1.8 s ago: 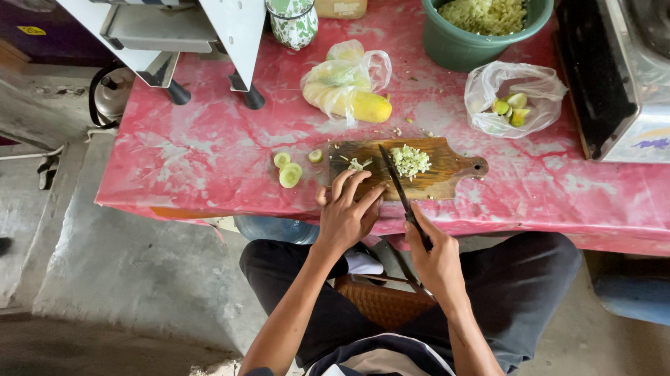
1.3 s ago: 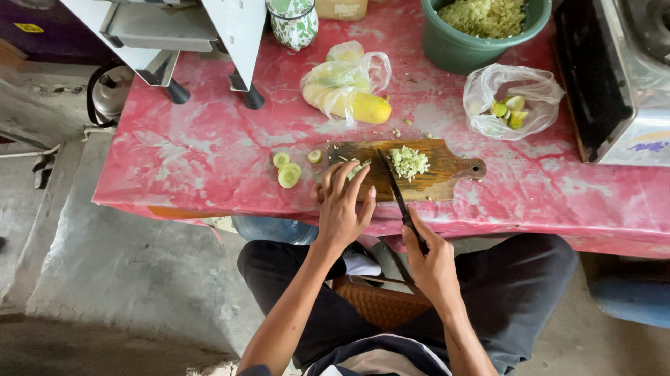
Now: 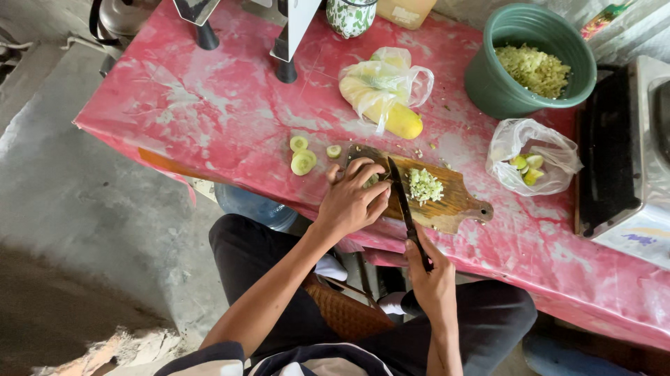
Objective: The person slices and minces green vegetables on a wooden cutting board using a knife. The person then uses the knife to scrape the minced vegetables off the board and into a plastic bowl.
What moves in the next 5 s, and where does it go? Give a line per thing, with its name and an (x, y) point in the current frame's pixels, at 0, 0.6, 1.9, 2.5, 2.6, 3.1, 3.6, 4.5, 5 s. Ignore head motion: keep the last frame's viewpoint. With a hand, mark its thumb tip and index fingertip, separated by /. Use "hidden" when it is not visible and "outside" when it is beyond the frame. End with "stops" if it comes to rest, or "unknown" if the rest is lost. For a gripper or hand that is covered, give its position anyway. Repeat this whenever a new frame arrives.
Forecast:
black kitchen knife: (407, 214) (403, 210) (405, 234) (412, 239) (409, 238) (416, 226) (401, 225) (400, 213) (403, 210)
right hand: (409, 243)/(416, 223) (406, 240)/(411, 220) (406, 261)/(410, 237) (414, 267)/(419, 246) (411, 267)/(415, 246) (417, 253)/(420, 230) (402, 256)/(408, 236) (402, 244)/(410, 226) (404, 240)/(411, 220)

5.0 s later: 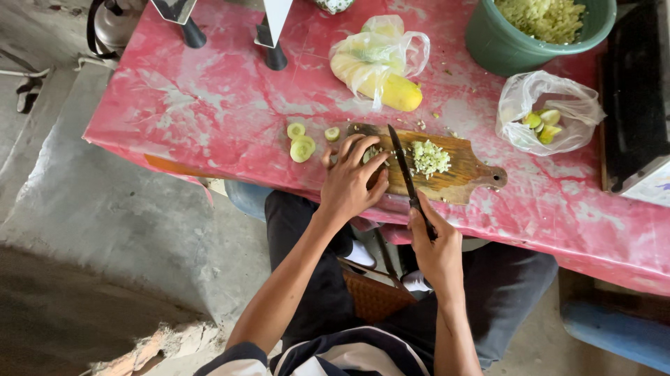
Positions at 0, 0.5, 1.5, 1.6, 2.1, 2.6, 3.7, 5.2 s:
black kitchen knife: (409, 183) (418, 183) (412, 192) (416, 189) (410, 193) (405, 195) (413, 194) (412, 199)
right hand: (413, 213)/(420, 192) (420, 214)/(424, 194) (413, 221)/(421, 202) (416, 220)/(423, 199) (411, 227)/(420, 206) (408, 225)/(414, 206) (414, 223)/(422, 203) (418, 229)/(425, 208)

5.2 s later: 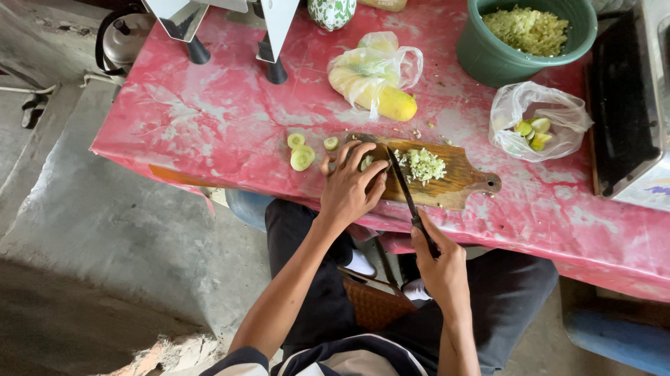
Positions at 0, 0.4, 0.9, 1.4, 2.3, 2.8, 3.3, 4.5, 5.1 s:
left hand: (383, 179)/(384, 166) (383, 180)/(383, 167) (384, 179)/(382, 171) (382, 179)/(379, 173) (384, 184)/(385, 171) (381, 183)/(381, 170) (377, 175)/(369, 161) (374, 177)/(373, 170) (373, 176)/(370, 172)
right hand: (415, 231)/(422, 211) (410, 230)/(416, 210) (411, 229)/(418, 208) (408, 231)/(413, 209) (407, 228)/(414, 207) (407, 229)/(412, 208) (411, 231)/(419, 209) (407, 227)/(410, 207) (407, 223)/(411, 203)

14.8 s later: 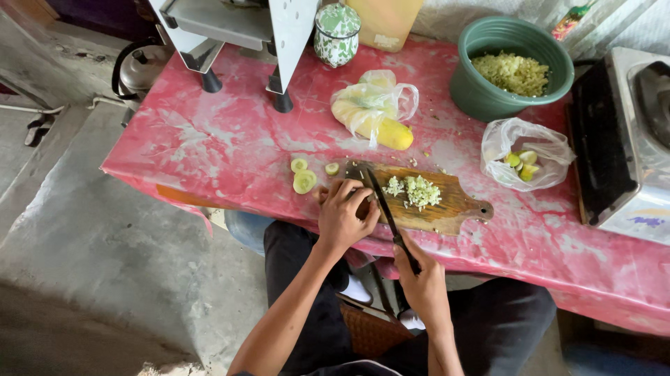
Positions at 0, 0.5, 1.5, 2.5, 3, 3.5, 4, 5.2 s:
black kitchen knife: (390, 221) (388, 214) (385, 213) (383, 214) (382, 213) (387, 215) (380, 216) (414, 220)
left hand: (375, 200)/(371, 192) (372, 198)/(368, 193) (369, 205)/(366, 197) (369, 204)/(365, 199) (370, 204)/(367, 197) (370, 205)/(367, 198) (370, 205)/(368, 200) (369, 190)/(370, 177)
right hand: (396, 249)/(401, 229) (395, 242)/(399, 225) (388, 237)/(395, 218) (384, 239)/(391, 221) (386, 239)/(391, 220) (389, 241)/(397, 218) (383, 242)/(390, 223) (415, 248)/(419, 233)

